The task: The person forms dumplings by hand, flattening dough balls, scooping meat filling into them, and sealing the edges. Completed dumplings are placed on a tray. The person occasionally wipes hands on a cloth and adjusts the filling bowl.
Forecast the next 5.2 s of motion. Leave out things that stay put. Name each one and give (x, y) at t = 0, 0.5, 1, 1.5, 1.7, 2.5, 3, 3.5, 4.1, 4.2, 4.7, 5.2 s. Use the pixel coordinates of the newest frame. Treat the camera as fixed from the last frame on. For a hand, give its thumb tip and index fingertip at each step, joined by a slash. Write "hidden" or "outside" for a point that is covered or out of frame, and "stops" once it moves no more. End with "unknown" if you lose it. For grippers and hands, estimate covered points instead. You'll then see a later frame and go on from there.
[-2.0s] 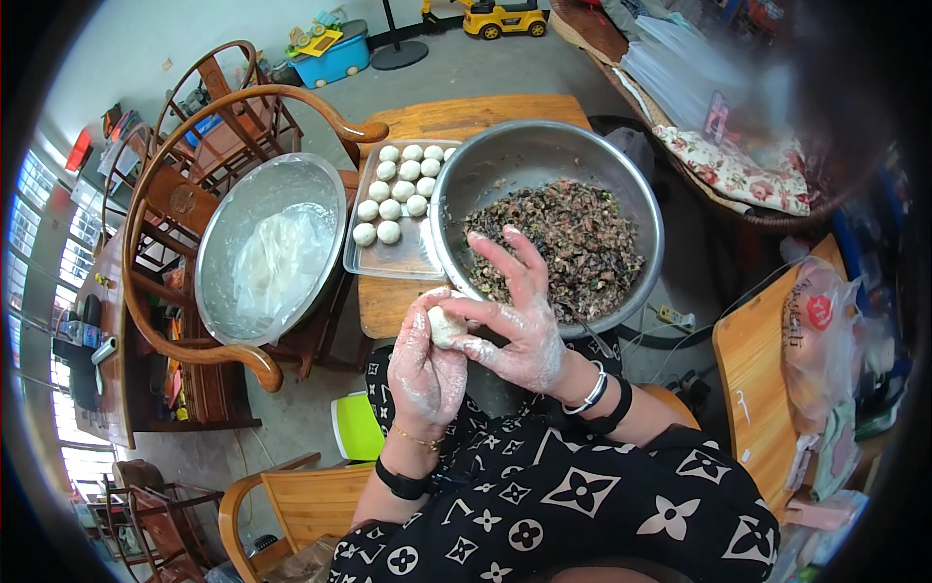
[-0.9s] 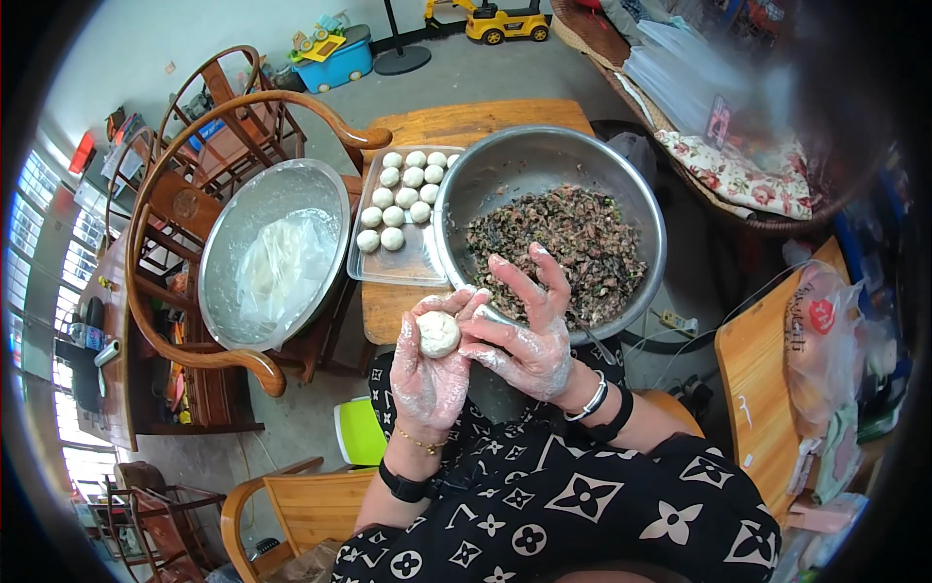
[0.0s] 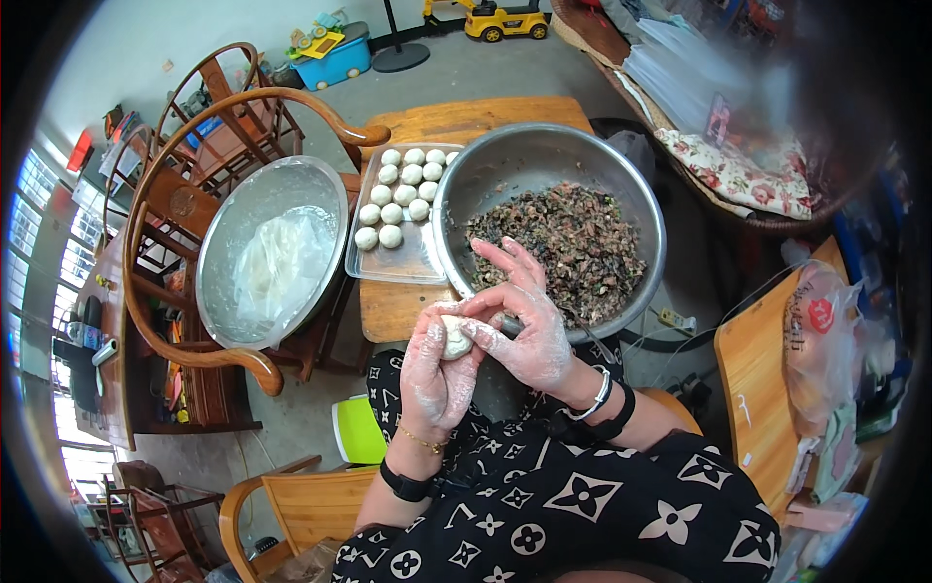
white filled dumpling: (454, 337) (440, 330) (441, 334) (440, 334) (442, 332) (448, 335) (451, 336) (458, 330) (453, 325) (451, 327) (454, 329) (411, 293)
left hand: (424, 322)/(448, 307) (404, 314)/(437, 300) (409, 317)/(439, 307) (406, 318)/(437, 311) (400, 316)/(434, 285) (404, 317)/(450, 298) (413, 312)/(451, 271) (427, 320)/(459, 289) (416, 317)/(446, 283) (415, 318)/(446, 286) (423, 316)/(458, 300) (407, 294)/(409, 270)
right hand: (468, 333)/(467, 308) (468, 350)/(461, 335) (468, 344)/(465, 327) (468, 350)/(455, 324) (462, 349)/(460, 299) (456, 350)/(443, 316) (463, 349)/(441, 319) (468, 344)/(467, 316) (470, 345)/(471, 314) (471, 349)/(467, 317) (460, 348)/(447, 312) (479, 335)/(470, 286)

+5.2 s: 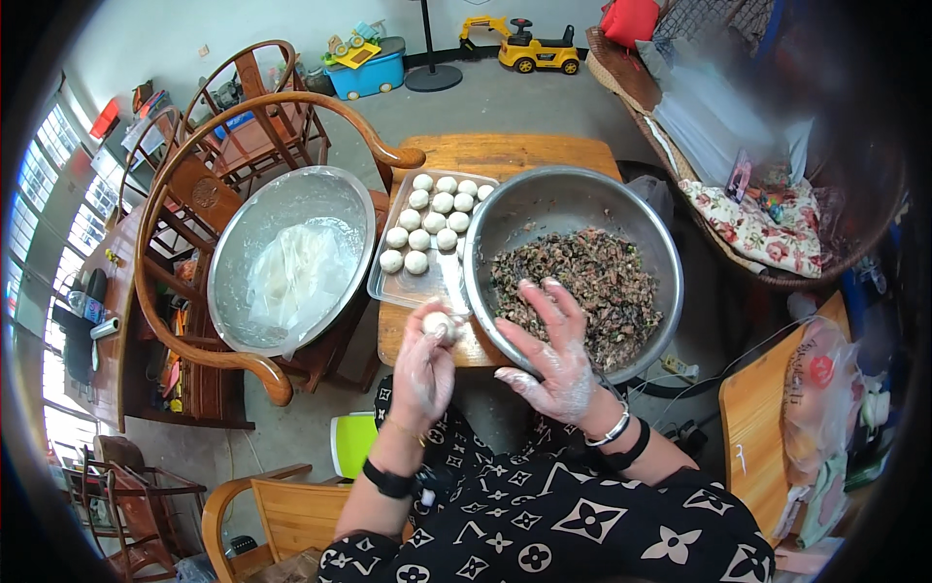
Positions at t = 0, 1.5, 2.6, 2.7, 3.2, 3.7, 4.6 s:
white filled dumpling: (438, 326) (439, 259) stops
translucent plastic sheet: (303, 271) (303, 271) (252, 251) (260, 266) (286, 275) (286, 280) (298, 269)
left hand: (432, 326)/(436, 302) (338, 321)/(333, 323) (268, 250)/(259, 237) (279, 265)/(276, 264) (298, 293)/(296, 277) (304, 290)/(299, 276) (303, 280)/(298, 268)
right hand: (502, 374)/(499, 326) (645, 343)/(643, 318) (632, 354)/(627, 337) (631, 355)/(628, 338) (630, 352)/(630, 341) (634, 354)/(635, 345) (648, 302)/(647, 280)

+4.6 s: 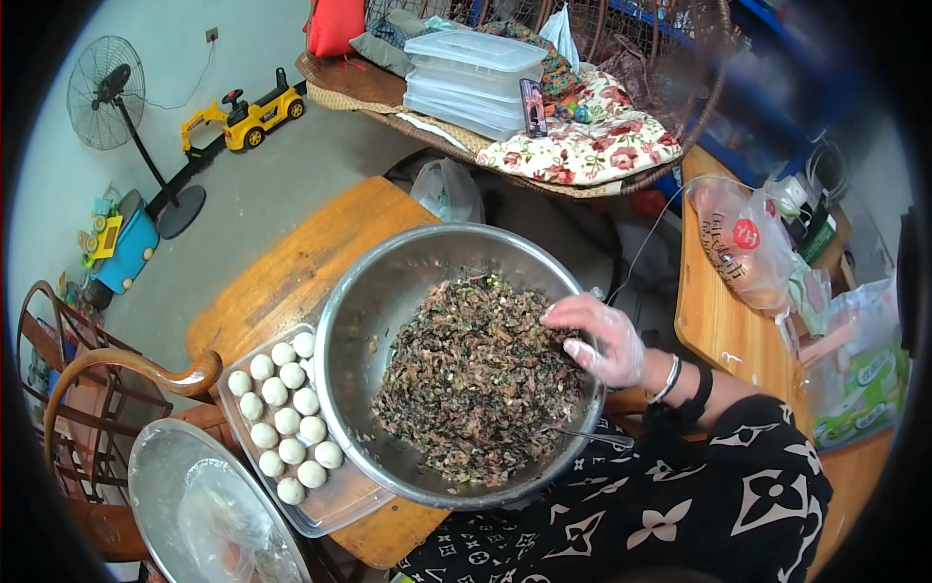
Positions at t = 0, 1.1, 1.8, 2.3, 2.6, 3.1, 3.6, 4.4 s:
left hand: (235, 523)/(220, 514) (241, 551)/(224, 544) (244, 555)/(224, 546) (236, 531)/(218, 522) (232, 525)/(215, 515) (231, 529)/(216, 524) (242, 528)/(232, 525) (223, 542)/(220, 536)
right hand: (571, 347)/(553, 325) (529, 132)/(547, 106) (496, 122)/(495, 95) (577, 224)/(548, 199) (611, 283)/(583, 266) (658, 288)/(641, 280) (659, 290)/(637, 282) (656, 293)/(637, 293)

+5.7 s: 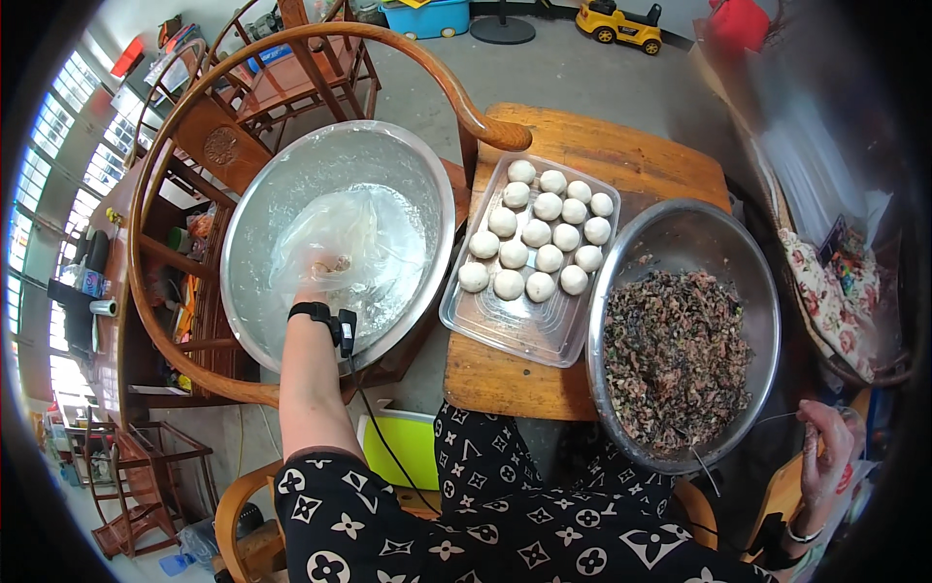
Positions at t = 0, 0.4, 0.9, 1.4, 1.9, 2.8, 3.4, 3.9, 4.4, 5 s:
lump of white dough: hidden hidden hidden (355, 329) (515, 440) (583, 465) (606, 480) (622, 470) (618, 501) (598, 506)
left hand: (325, 242)/(339, 240) (328, 243)/(336, 241) (304, 243)/(306, 239) (334, 298)/(350, 296) (482, 389)/(511, 417) (553, 405)/(586, 416) (596, 418)/(627, 425) (581, 416)/(604, 410) (594, 434)/(615, 434) (596, 473)/(599, 458)
right hand: (814, 425)/(808, 415) (811, 425)/(806, 415) (815, 443)/(811, 432) (791, 487)/(792, 475) (651, 545)/(651, 526) (593, 496)/(600, 473) (618, 502)/(626, 486) (667, 507)/(665, 486) (659, 515)/(661, 505) (634, 505)/(651, 493)

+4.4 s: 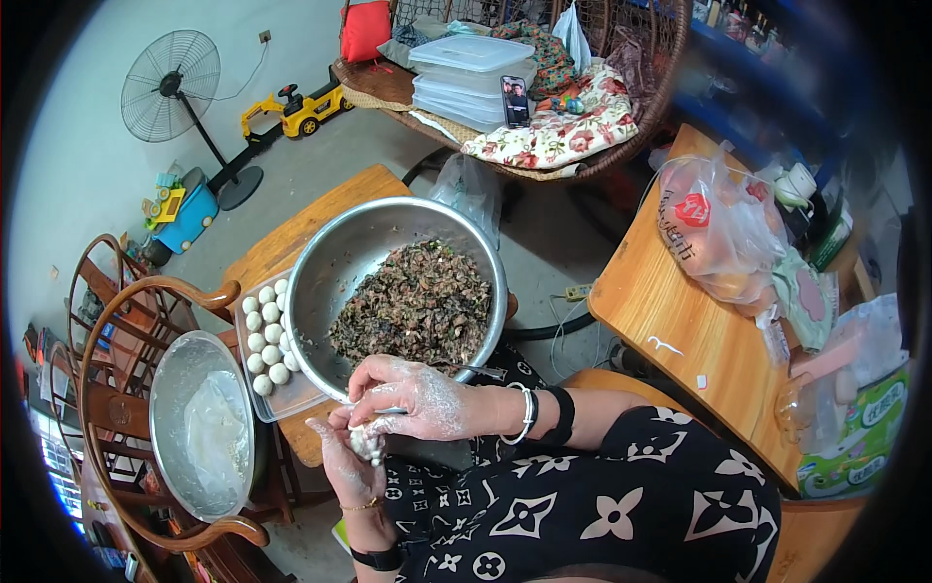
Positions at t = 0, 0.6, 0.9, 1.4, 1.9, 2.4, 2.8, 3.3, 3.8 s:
lump of white dough: (366, 443) (356, 455) (272, 456) hidden hidden hidden hidden (307, 455) hidden
left hand: (314, 414)/(351, 405) (346, 436)/(353, 427) (266, 431)/(269, 433) (237, 413)/(240, 417) (242, 448)/(243, 450) (228, 444)/(229, 444) (216, 425)/(212, 424) (249, 425)/(285, 460) (303, 403)/(327, 357)
right hand: (377, 432)/(361, 425) (362, 437)/(363, 422) (380, 403)/(385, 390) (409, 408)/(418, 396) (412, 394)/(419, 380) (417, 381)/(426, 368) (429, 389)/(441, 376) (377, 438)/(370, 413) (317, 459)/(277, 395)

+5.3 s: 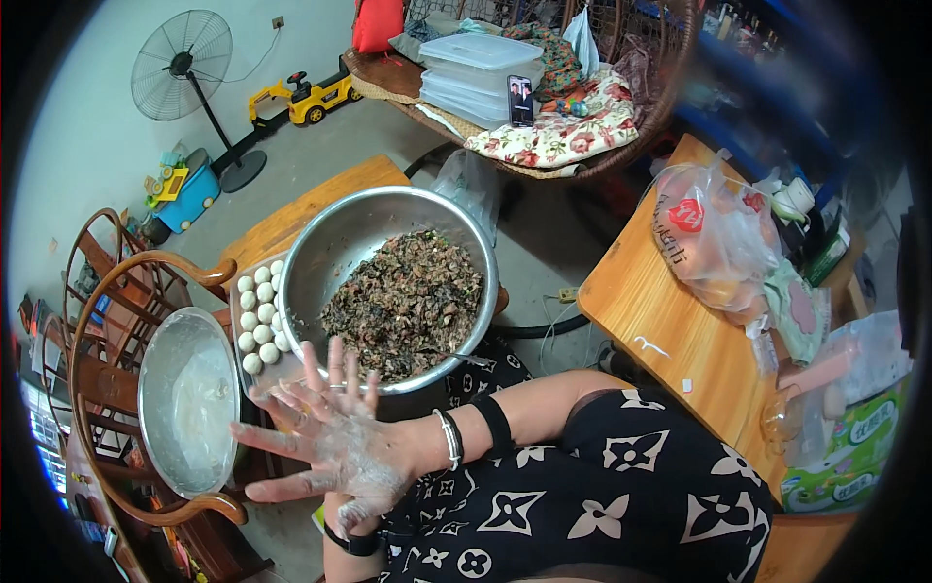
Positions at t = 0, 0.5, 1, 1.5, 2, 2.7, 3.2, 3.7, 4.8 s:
left hand: (258, 451)/(264, 366) (231, 411)/(249, 347) (246, 435)/(271, 354) (261, 409)/(278, 352) (254, 412)/(267, 342) (244, 407)/(278, 349) (253, 421)/(267, 355) stops
right hand: (328, 528)/(249, 472) (338, 531)/(252, 476) (319, 500)/(253, 443) (311, 479)/(253, 418) (316, 473)/(251, 394) (346, 526)/(266, 478) (321, 494)/(256, 440) (314, 475)/(257, 410) (317, 484)/(258, 427)

